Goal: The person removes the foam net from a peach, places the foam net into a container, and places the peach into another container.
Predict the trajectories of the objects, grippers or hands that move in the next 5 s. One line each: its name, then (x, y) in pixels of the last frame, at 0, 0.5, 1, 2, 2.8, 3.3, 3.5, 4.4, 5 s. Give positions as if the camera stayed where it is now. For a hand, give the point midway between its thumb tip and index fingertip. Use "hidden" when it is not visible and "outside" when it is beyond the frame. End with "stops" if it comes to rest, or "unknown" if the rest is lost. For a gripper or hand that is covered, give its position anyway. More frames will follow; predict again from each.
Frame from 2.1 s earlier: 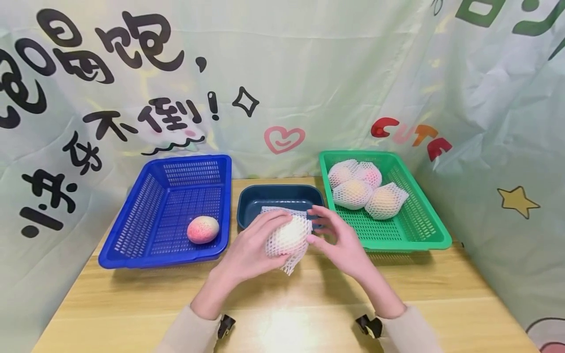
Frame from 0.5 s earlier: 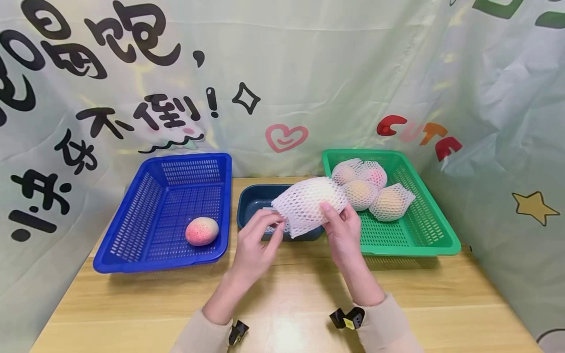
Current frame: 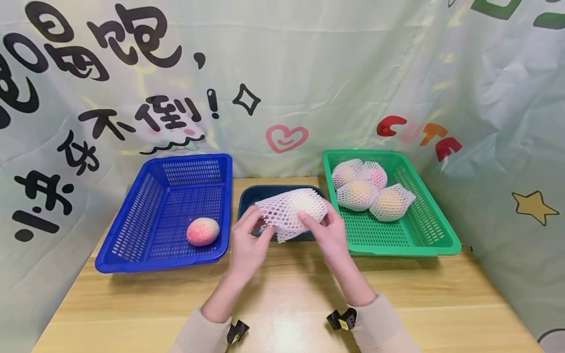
pale yellow peach: (305, 208) (296, 214) (286, 218) (258, 205) (175, 207) (162, 226) (164, 230) (168, 239) (166, 237)
white foam net: (291, 213) (285, 218) (288, 217) (298, 201) (284, 207) (285, 212) stops
left hand: (279, 220) (286, 228) (286, 226) (261, 208) (178, 209) (168, 226) (171, 231) (176, 240) (176, 235)
right hand: (309, 206) (299, 212) (303, 209) (316, 196) (304, 196) (299, 205) (291, 210) (281, 220) (283, 215)

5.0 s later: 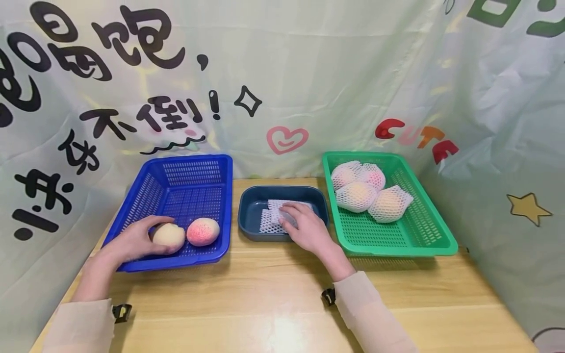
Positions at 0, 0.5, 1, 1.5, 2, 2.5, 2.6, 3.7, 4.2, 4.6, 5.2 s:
yellow peach with red blush: (388, 205) (388, 205) (388, 205) (388, 205) (388, 205) (387, 205) (386, 205) (384, 202) (389, 203) (395, 197) (377, 199)
white foam net: (391, 204) (391, 204) (391, 204) (391, 204) (391, 204) (387, 206) (386, 205) (383, 202) (387, 205) (391, 198) (370, 200)
left hand: (177, 236) (170, 218) (183, 225) (209, 245) (215, 257) stops
right hand: (284, 215) (294, 207) (329, 201) (372, 201) (400, 199) (396, 202) (393, 203) (387, 201) (392, 201) (397, 196) (378, 197)

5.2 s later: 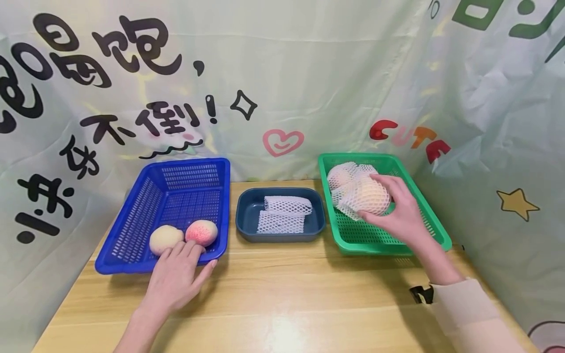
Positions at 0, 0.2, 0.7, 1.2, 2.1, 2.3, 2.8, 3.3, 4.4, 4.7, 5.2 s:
yellow peach with red blush: (371, 197) (356, 203) (312, 234) (286, 275) (286, 283) stops
white foam net: (364, 198) (350, 204) (307, 235) (284, 277) (284, 284) stops
right hand: (371, 195) (357, 203) (311, 236) (285, 276) (285, 287) (286, 288) (297, 278) (336, 245) (383, 251) stops

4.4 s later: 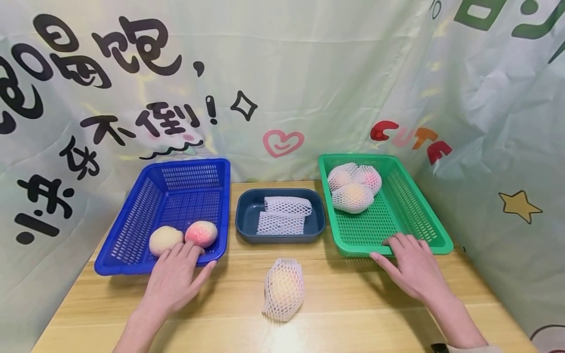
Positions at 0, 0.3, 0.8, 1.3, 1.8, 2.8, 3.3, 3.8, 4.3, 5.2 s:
yellow peach with red blush: (285, 288) (285, 288) (285, 288) (285, 288) (285, 288) (286, 288) (285, 287) (284, 267) (278, 225) (290, 217)
white foam net: (284, 290) (284, 290) (284, 290) (284, 290) (284, 290) (284, 296) (284, 295) (286, 274) (284, 231) (289, 216)
left hand: (211, 260) (211, 256) (221, 243) (257, 240) (291, 253) (303, 289) (301, 292) (299, 266) (289, 220) (270, 197)
right hand: (384, 252) (384, 252) (383, 252) (384, 252) (384, 252) (383, 252) (383, 252) (380, 235) (326, 227) (295, 219)

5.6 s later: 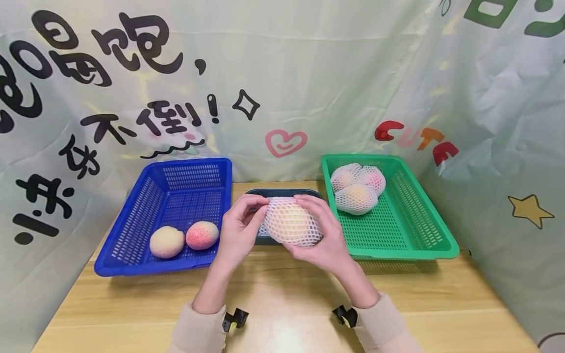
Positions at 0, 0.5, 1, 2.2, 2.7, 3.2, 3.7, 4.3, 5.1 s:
yellow peach with red blush: (290, 222) (291, 223) (285, 227) (250, 210) (193, 209) (167, 209) (168, 208) (172, 216) (172, 219)
white foam net: (291, 221) (292, 222) (289, 226) (297, 213) (280, 208) (279, 216) (277, 218) stops
left hand: (272, 206) (279, 217) (285, 225) (253, 210) (198, 209) (173, 209) (171, 207) (177, 214) (175, 206)
right hand: (296, 223) (297, 224) (292, 230) (307, 212) (297, 200) (296, 210) (293, 219) (281, 228) (285, 225)

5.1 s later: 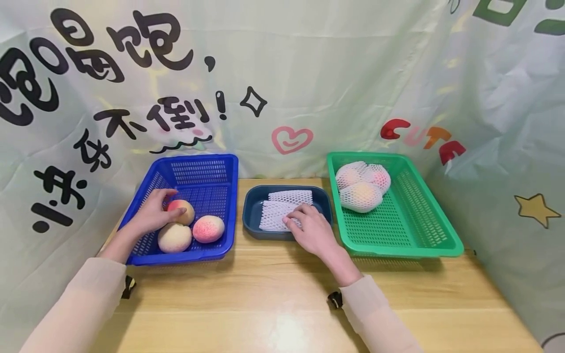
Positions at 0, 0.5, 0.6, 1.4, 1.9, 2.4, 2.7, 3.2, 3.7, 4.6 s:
peach wrapped in foam net: (360, 197) (360, 197) (360, 197) (360, 197) (360, 197) (358, 197) (358, 197) (359, 193) (363, 185) (341, 196)
left hand: (183, 201) (184, 196) (186, 199) (227, 250) stops
right hand: (290, 220) (308, 208) (314, 205) (369, 179) (364, 192) (361, 199) (361, 199) (364, 194) (370, 184) (345, 193)

